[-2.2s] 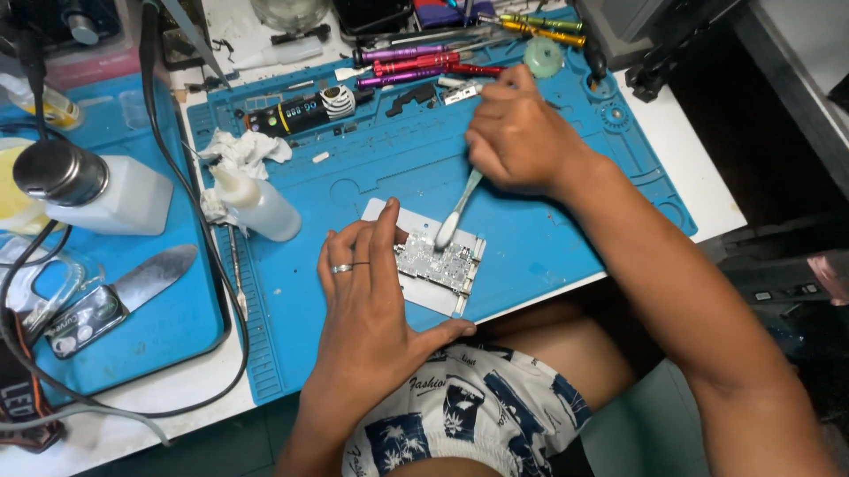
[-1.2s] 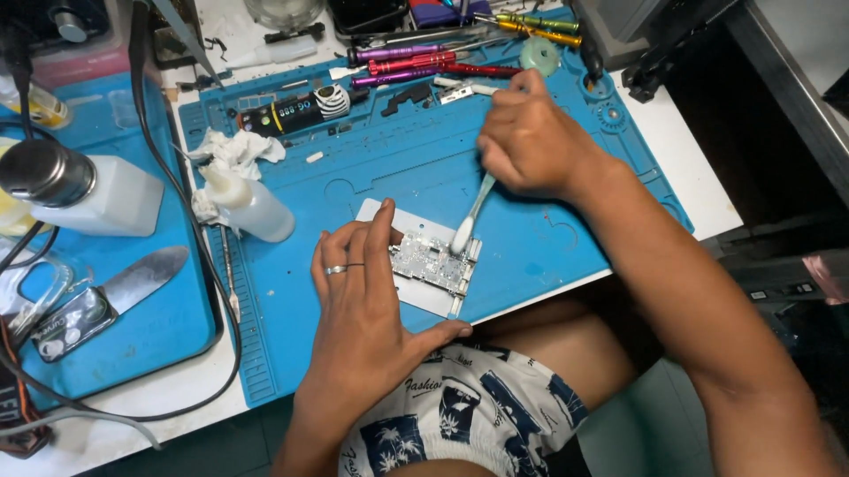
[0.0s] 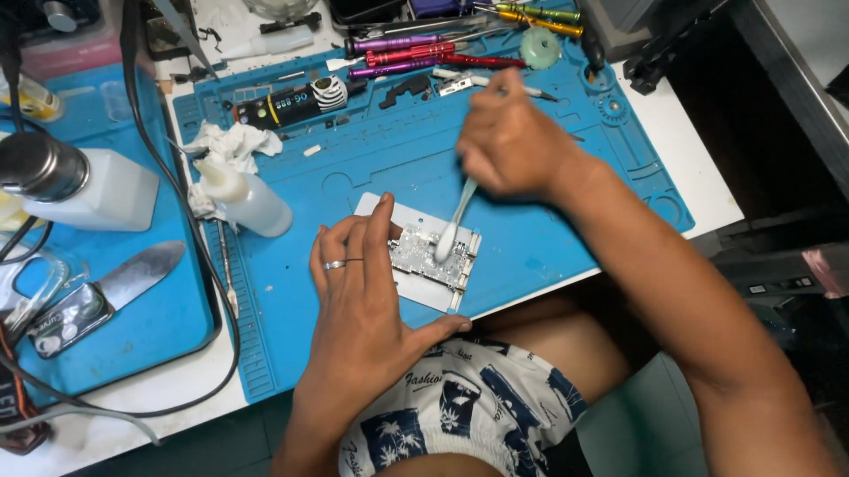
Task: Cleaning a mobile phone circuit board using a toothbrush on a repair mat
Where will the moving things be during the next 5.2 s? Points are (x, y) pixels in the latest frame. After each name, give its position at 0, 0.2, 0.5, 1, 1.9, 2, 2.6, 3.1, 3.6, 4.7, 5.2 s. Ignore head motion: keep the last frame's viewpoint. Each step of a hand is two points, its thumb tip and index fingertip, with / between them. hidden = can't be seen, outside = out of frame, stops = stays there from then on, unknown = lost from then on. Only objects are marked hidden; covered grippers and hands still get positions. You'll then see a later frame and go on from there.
white and pale green toothbrush: (459, 213) (448, 251) (446, 237) (442, 209) (415, 221) (427, 186) (419, 204) (418, 221) (424, 199) (432, 188) (409, 241)
right hand: (469, 143)/(483, 168) (445, 179)/(468, 190) (450, 167)/(474, 182) (452, 147)/(472, 161) (411, 156)/(433, 170) (427, 119)/(456, 130) (421, 137)/(446, 153) (420, 151)/(446, 170) (434, 132)/(460, 152) (439, 124)/(463, 138) (407, 173)/(434, 183)

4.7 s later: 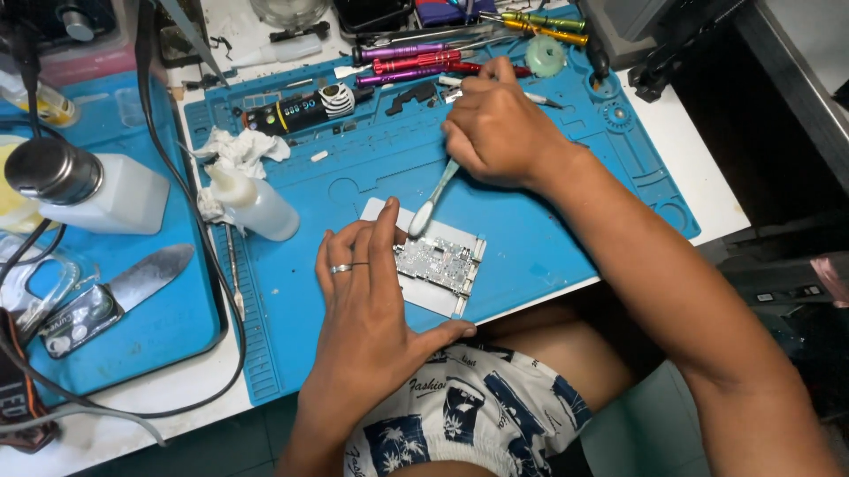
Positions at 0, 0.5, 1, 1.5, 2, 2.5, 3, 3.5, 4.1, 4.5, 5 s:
white and pale green toothbrush: (438, 192) (414, 245) (422, 214) (431, 201) (414, 241) (442, 193) (431, 258) (454, 207) (462, 219) (480, 202) (469, 254)
left hand: (479, 329)/(395, 204) (478, 328)/(395, 204) (478, 327)/(394, 201) (479, 329)/(393, 202) (478, 328)/(391, 204) (477, 329)/(389, 201) (478, 332)/(392, 203) (478, 330)/(395, 200) (479, 332)/(406, 200) (477, 332)/(418, 205) (480, 332)/(414, 205)
right hand: (445, 128)/(469, 143) (413, 177)/(440, 187) (431, 148)/(442, 168) (448, 135)/(465, 157) (415, 176)/(432, 185) (451, 127)/(483, 144) (420, 186)/(446, 190) (460, 137)/(482, 156) (465, 153)/(479, 162) (485, 137)/(507, 151) (462, 186)/(483, 199)

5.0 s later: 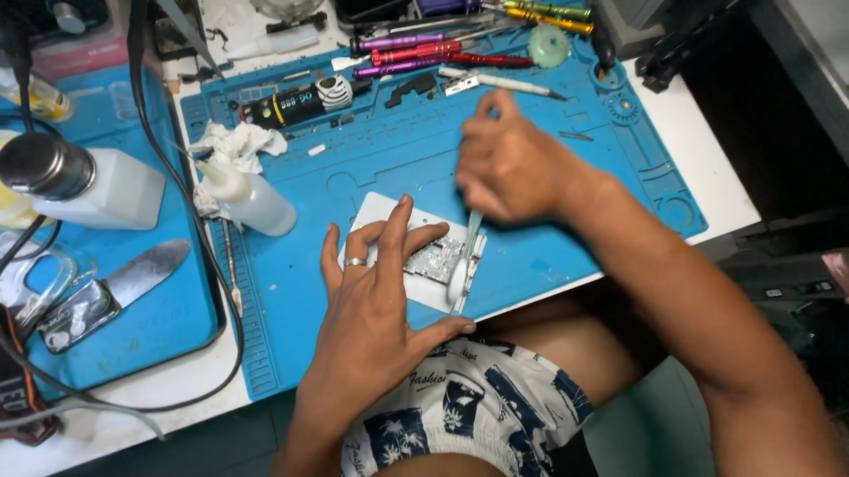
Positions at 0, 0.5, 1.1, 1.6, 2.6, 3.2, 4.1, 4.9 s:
white and pale green toothbrush: (468, 249) (486, 205) (478, 202) (455, 242) (450, 214) (441, 188) (416, 234) (421, 222)
right hand: (462, 180)/(484, 193) (493, 135)/(516, 149) (484, 133)/(510, 147) (458, 170)/(471, 190) (458, 143)/(478, 155) (438, 119)/(468, 129) (409, 161)/(438, 166) (422, 156)/(442, 168)

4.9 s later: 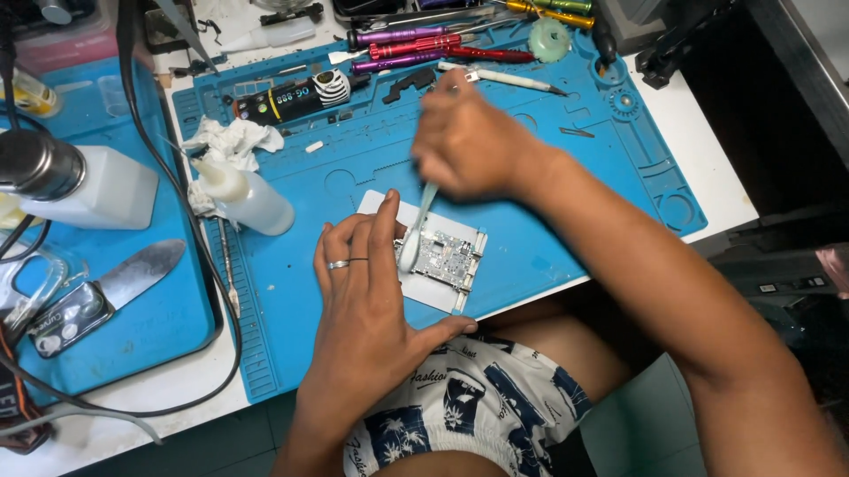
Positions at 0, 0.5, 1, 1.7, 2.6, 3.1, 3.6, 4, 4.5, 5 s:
white and pale green toothbrush: (421, 221) (440, 181) (426, 229) (443, 215) (454, 217) (455, 237) (471, 214) (482, 206) (464, 258) (481, 198)
right hand: (421, 155)/(441, 167) (447, 115)/(474, 129) (428, 161)/(449, 177) (448, 143)/(460, 164) (455, 149)/(476, 162) (455, 164)/(477, 180) (479, 141)/(492, 162) (487, 136)/(511, 147) (453, 185)/(482, 193) (492, 127)/(522, 146)

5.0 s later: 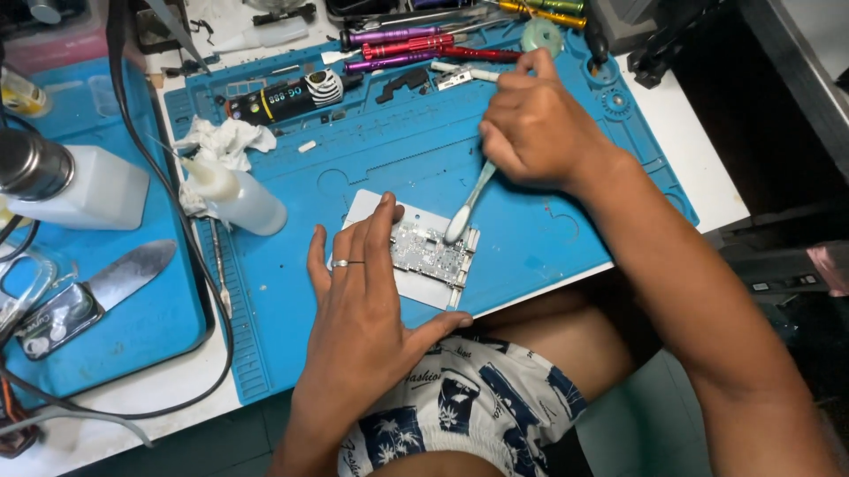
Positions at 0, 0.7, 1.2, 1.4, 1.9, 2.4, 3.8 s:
white and pale green toothbrush: (474, 197) (458, 195) (432, 235) (439, 193) (410, 236) (420, 196) (416, 198)
right hand: (484, 127)/(514, 146) (468, 126)/(497, 144) (437, 161)/(449, 186) (443, 125)/(469, 138) (405, 167)/(430, 173) (434, 125)/(442, 153) (426, 128)/(449, 146)

